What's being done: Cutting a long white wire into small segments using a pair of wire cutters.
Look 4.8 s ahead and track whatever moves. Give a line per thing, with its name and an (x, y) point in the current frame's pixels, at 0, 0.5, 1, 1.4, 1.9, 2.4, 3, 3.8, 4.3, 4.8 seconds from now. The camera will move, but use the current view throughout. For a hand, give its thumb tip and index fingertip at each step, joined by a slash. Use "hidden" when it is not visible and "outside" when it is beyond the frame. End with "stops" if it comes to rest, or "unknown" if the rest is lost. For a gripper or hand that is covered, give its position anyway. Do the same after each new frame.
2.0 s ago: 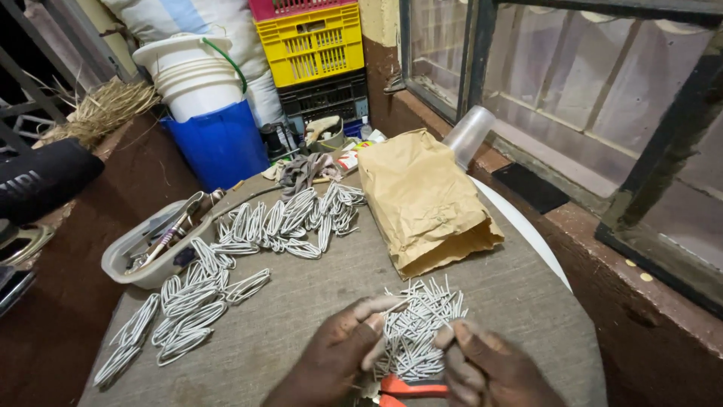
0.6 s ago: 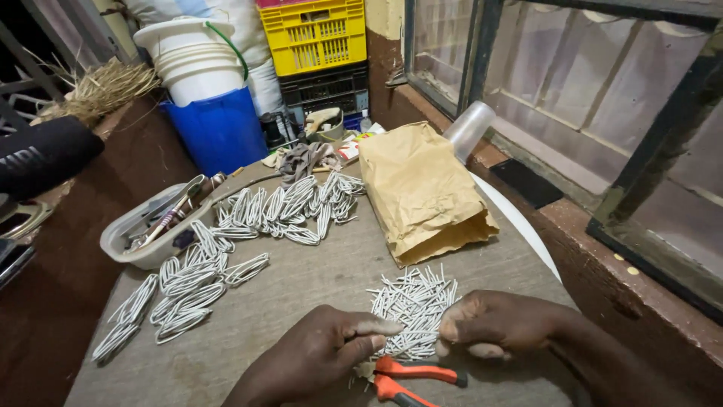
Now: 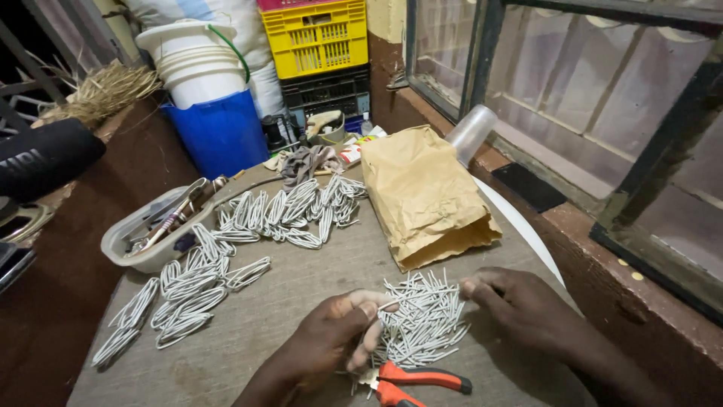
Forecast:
orange-handled wire cutters: (401, 383) (401, 383) (401, 383) (401, 383) (401, 383) (401, 383) (401, 383) (397, 387) (434, 348) (429, 347)
long white wire strand: (424, 295) (421, 279) (428, 296) (418, 297) (415, 311) (409, 318) (416, 327) (370, 287) (378, 294) (382, 293)
left hand: (375, 307)/(396, 307) (378, 302)/(392, 287) (355, 356)/(394, 305) (362, 330)/(388, 284) (397, 380)/(404, 314) (397, 371)/(410, 314) (399, 357)/(398, 356) (365, 302)/(361, 280) (372, 304)/(371, 295) (378, 308)/(384, 307)
right hand: (463, 284)/(468, 312) (469, 275)/(495, 320) (468, 284)/(514, 302) (450, 284)/(493, 313) (443, 306)/(498, 309) (429, 307)/(436, 331) (427, 320)/(475, 323) outside/(444, 389) (466, 363)/(463, 373) (456, 370)/(427, 351)

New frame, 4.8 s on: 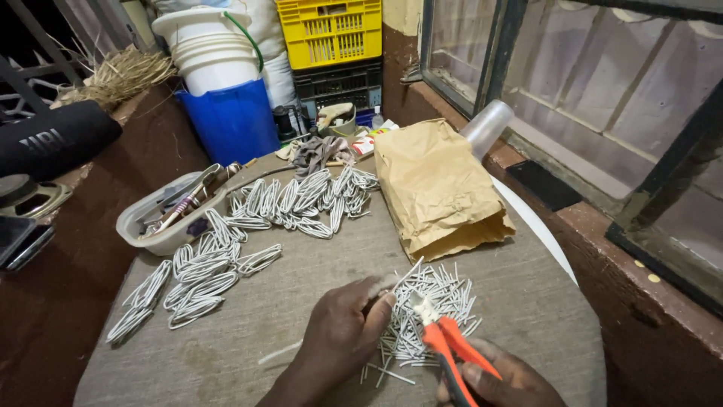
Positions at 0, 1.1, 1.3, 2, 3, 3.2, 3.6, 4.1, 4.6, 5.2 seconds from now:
orange-handled wire cutters: (445, 339) (444, 333) (440, 328) (436, 324) (456, 312) (451, 317) (452, 321) (433, 316) (447, 302) (447, 306)
long white wire strand: (395, 286) (402, 294) (403, 295) (408, 301) (402, 301) (395, 290) (397, 290) (399, 293) (395, 287) (396, 282)
left hand: (391, 300)/(396, 300) (400, 302)/(404, 299) (400, 303)/(403, 303) (407, 309)/(404, 316) (395, 306)/(391, 312) (388, 298)/(391, 296) (392, 297)/(393, 300) (394, 300)/(396, 298) (389, 300)/(388, 295) (388, 297)/(391, 298)
right hand: (468, 365)/(438, 345) (437, 359)/(435, 351) (442, 351)/(429, 336) (433, 347)/(439, 320) (439, 334)/(441, 347) (438, 339)/(440, 340) (444, 350)/(432, 315) (423, 339)/(419, 319) (431, 318)/(431, 299) (434, 328)/(433, 308)

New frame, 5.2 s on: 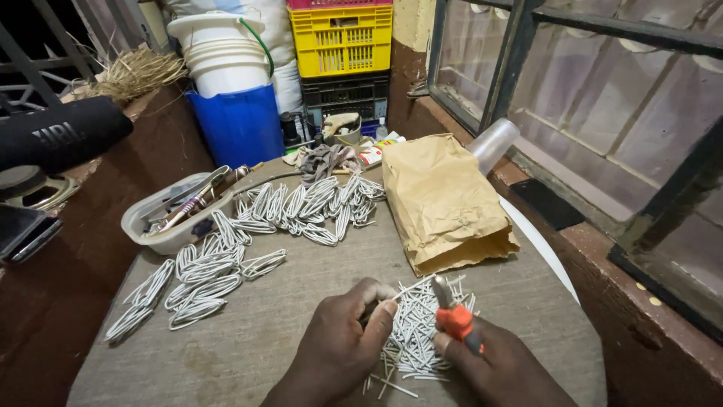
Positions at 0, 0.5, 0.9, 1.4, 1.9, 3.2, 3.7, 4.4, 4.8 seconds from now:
orange-handled wire cutters: (454, 320) (445, 337) (437, 331) (453, 318) (449, 333) (436, 325) (453, 318) (435, 336) (429, 329)
long white wire strand: (402, 293) (406, 308) (405, 307) (407, 304) (401, 298) (405, 302) (406, 297) (405, 290) (402, 301)
left hand: (394, 308)/(397, 310) (401, 317)/(404, 317) (401, 317)/(402, 318) (401, 314)/(395, 327) (394, 305)/(410, 306) (400, 311)/(399, 309) (396, 309)/(396, 315) stops
right hand: (437, 342)/(436, 321) (436, 361)/(424, 330) (424, 352)/(420, 332) (429, 334)/(435, 337) (426, 351)/(428, 349) (427, 361)/(428, 352) (434, 341)/(441, 339) (431, 372)/(421, 355) (418, 360)/(430, 361)

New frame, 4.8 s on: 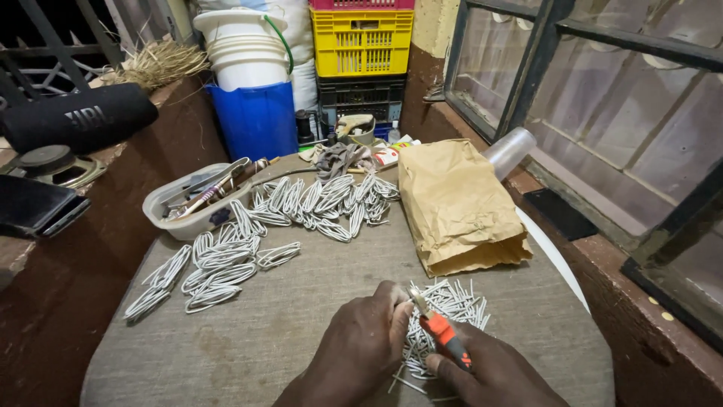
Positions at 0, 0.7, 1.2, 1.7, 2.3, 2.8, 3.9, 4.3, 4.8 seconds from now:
orange-handled wire cutters: (438, 327) (441, 331) (442, 355) (506, 347) (475, 362) hidden outside stops
folded white wire bundle: (278, 256) (278, 256) (278, 256) (278, 256) (288, 251) (360, 265) (432, 356) (440, 375) (442, 350)
left hand: (412, 307)/(404, 309) (419, 304)/(410, 301) (394, 299)/(401, 275) (380, 288)/(384, 272) (257, 278)/(284, 251) (366, 280)/(359, 247) (445, 329)/(446, 336) (448, 329)/(435, 362) (441, 316)/(440, 331)
right hand: (427, 356)/(437, 358) (423, 356)/(439, 377) (468, 406)/(424, 387) (513, 336)/(462, 359) (447, 366)/(441, 358) unknown

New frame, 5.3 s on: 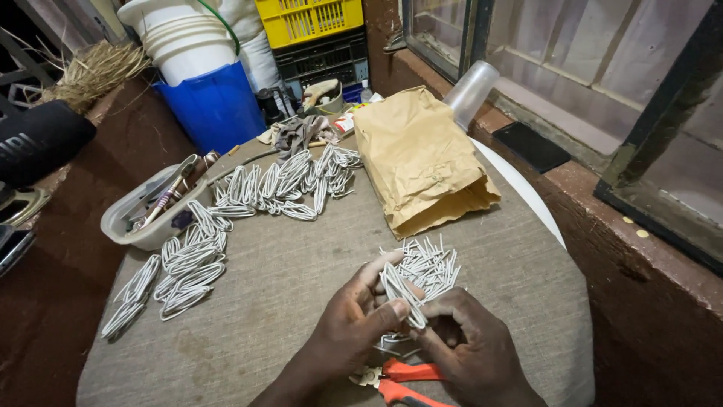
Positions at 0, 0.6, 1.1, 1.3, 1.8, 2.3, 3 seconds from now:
folded white wire bundle: (402, 296) (402, 296) (404, 305) (405, 309) (399, 321) (402, 305) (380, 307)
left hand: (405, 304)/(402, 252) (387, 295)/(398, 247) (406, 290)/(411, 304) (412, 296)/(416, 297) (405, 313)/(401, 325) (422, 309)/(408, 318) (391, 312)/(390, 295)
right hand: (416, 331)/(424, 321) (425, 319)/(427, 321) (411, 329)/(421, 344) (410, 340)/(423, 354) (413, 348)/(435, 361) (413, 351)/(403, 363) (431, 321)/(440, 351)

